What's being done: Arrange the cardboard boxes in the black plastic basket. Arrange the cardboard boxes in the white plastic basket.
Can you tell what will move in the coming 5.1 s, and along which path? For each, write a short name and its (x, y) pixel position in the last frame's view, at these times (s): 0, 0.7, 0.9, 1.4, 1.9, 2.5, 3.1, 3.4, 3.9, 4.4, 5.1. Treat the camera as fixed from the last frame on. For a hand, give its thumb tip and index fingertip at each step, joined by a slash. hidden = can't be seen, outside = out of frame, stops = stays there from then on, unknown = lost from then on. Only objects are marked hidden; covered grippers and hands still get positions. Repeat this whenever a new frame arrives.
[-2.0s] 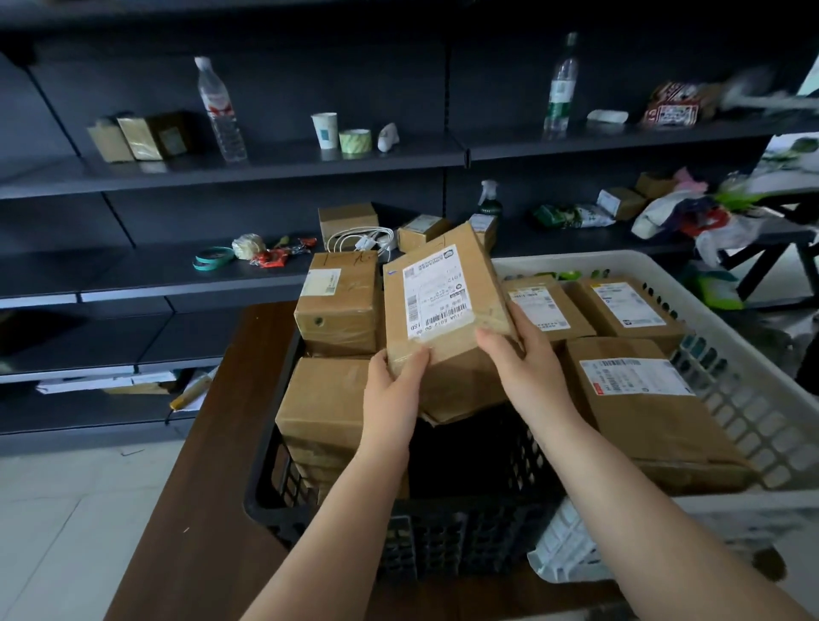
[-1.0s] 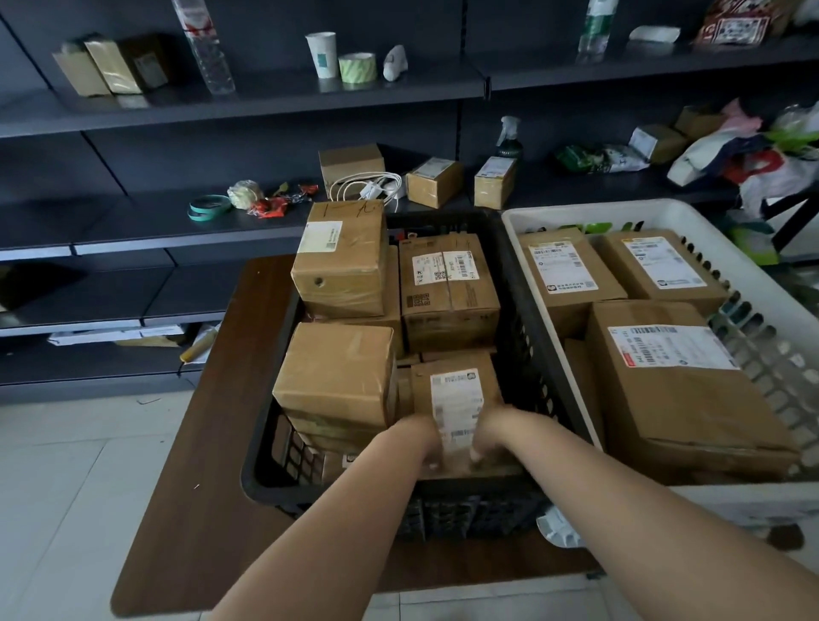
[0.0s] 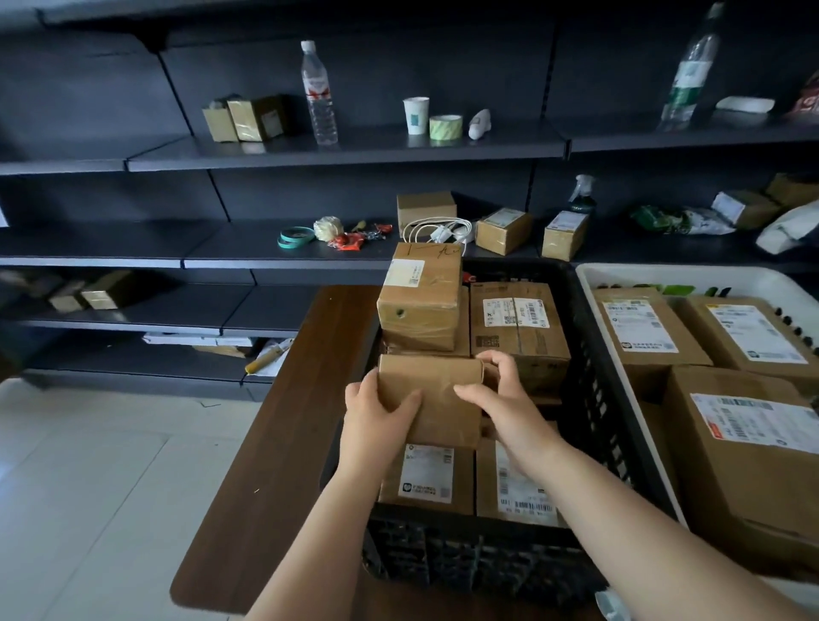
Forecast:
cardboard box marked 1-B: (430, 399) (424, 414) stops
cardboard box marked 1-A: (421, 294) (421, 294) (421, 294) (458, 291) (540, 397) (501, 415) (495, 423) stops
large cardboard box with red-marked label: (749, 461) (749, 461) (749, 461) (749, 461) (749, 461) (749, 461) (723, 474) (736, 460) (643, 312) (651, 308) (641, 313)
cardboard box with yellow-cornered label: hidden hidden hidden hidden hidden hidden hidden hidden (719, 472) (719, 472) (755, 484)
left hand: (420, 387)/(380, 363) (389, 460)/(384, 397) (397, 349)/(380, 311) (422, 302)/(420, 310) (512, 421)/(499, 401) (462, 437)/(463, 406) (751, 419)/(686, 385) (805, 456)/(712, 403) (691, 331)/(643, 300) (700, 356)/(680, 295) (697, 464)/(628, 434)
right hand: (448, 383)/(471, 357) (436, 453)/(450, 403) (440, 343)/(468, 321) (465, 304)/(501, 298) (555, 420)/(588, 399) (516, 450)/(523, 443) (787, 419)/(792, 375) outside/(814, 406) (728, 377)/(716, 318) (715, 383)/(737, 345) (751, 493)/(724, 468)

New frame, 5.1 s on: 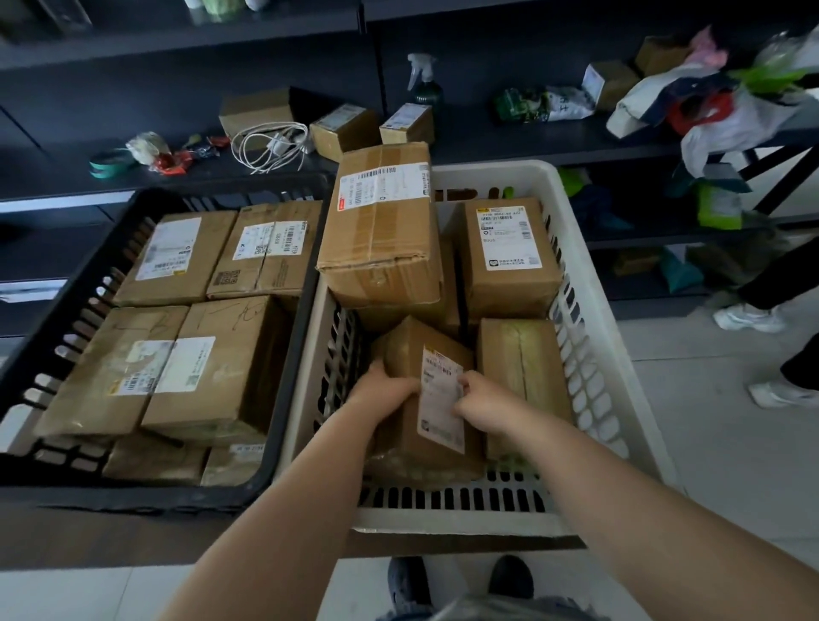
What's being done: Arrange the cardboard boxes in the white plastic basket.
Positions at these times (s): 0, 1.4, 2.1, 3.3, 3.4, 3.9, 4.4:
cardboard box with yellow-cornered label: (422, 403) (387, 408) (387, 408) (387, 408) (387, 408) (392, 416) (394, 395)
cardboard box with yellowish tape: (525, 378) (490, 367) (509, 372) (514, 355) (516, 363) (487, 390) (487, 385)
left hand: (418, 382)/(379, 357) (524, 387)/(456, 345) (544, 392)/(466, 343) (500, 370)/(486, 356) (507, 384)/(492, 368) (421, 455)/(421, 375) (400, 460)/(423, 374)
right hand: (450, 406)/(449, 381) (522, 387)/(506, 357) (534, 387)/(523, 385) (507, 357)/(551, 330) (506, 374)/(557, 342) (501, 466)/(486, 367) (506, 465)/(485, 363)

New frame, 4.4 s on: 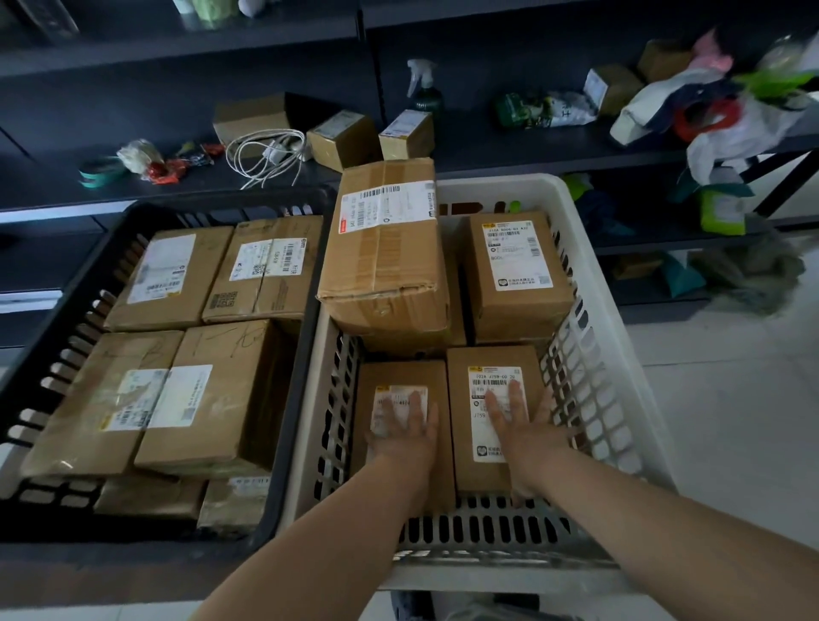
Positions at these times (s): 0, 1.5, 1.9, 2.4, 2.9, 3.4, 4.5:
large cardboard box with red-marked label: (385, 250) (428, 402) (408, 406) (407, 396) (417, 433) stops
small cardboard box with shipping label: hidden (390, 269) (390, 269) (390, 269) (395, 261) (395, 257) (412, 259)
small cardboard box with shipping label: (518, 270) (518, 270) (518, 270) (518, 270) (507, 264) (497, 257) (505, 260)
left hand: (407, 492)/(429, 399) (405, 424)/(361, 369) (377, 472)/(338, 397) (401, 453)/(400, 414) (459, 303)/(425, 256) (448, 293)/(412, 243) (397, 273)/(390, 252)
right hand: (517, 496)/(494, 387) (429, 455)/(447, 389) (418, 490)/(435, 387) (415, 442)/(431, 379) (501, 289)/(550, 259) (493, 282)/(533, 254) (410, 316)/(439, 260)

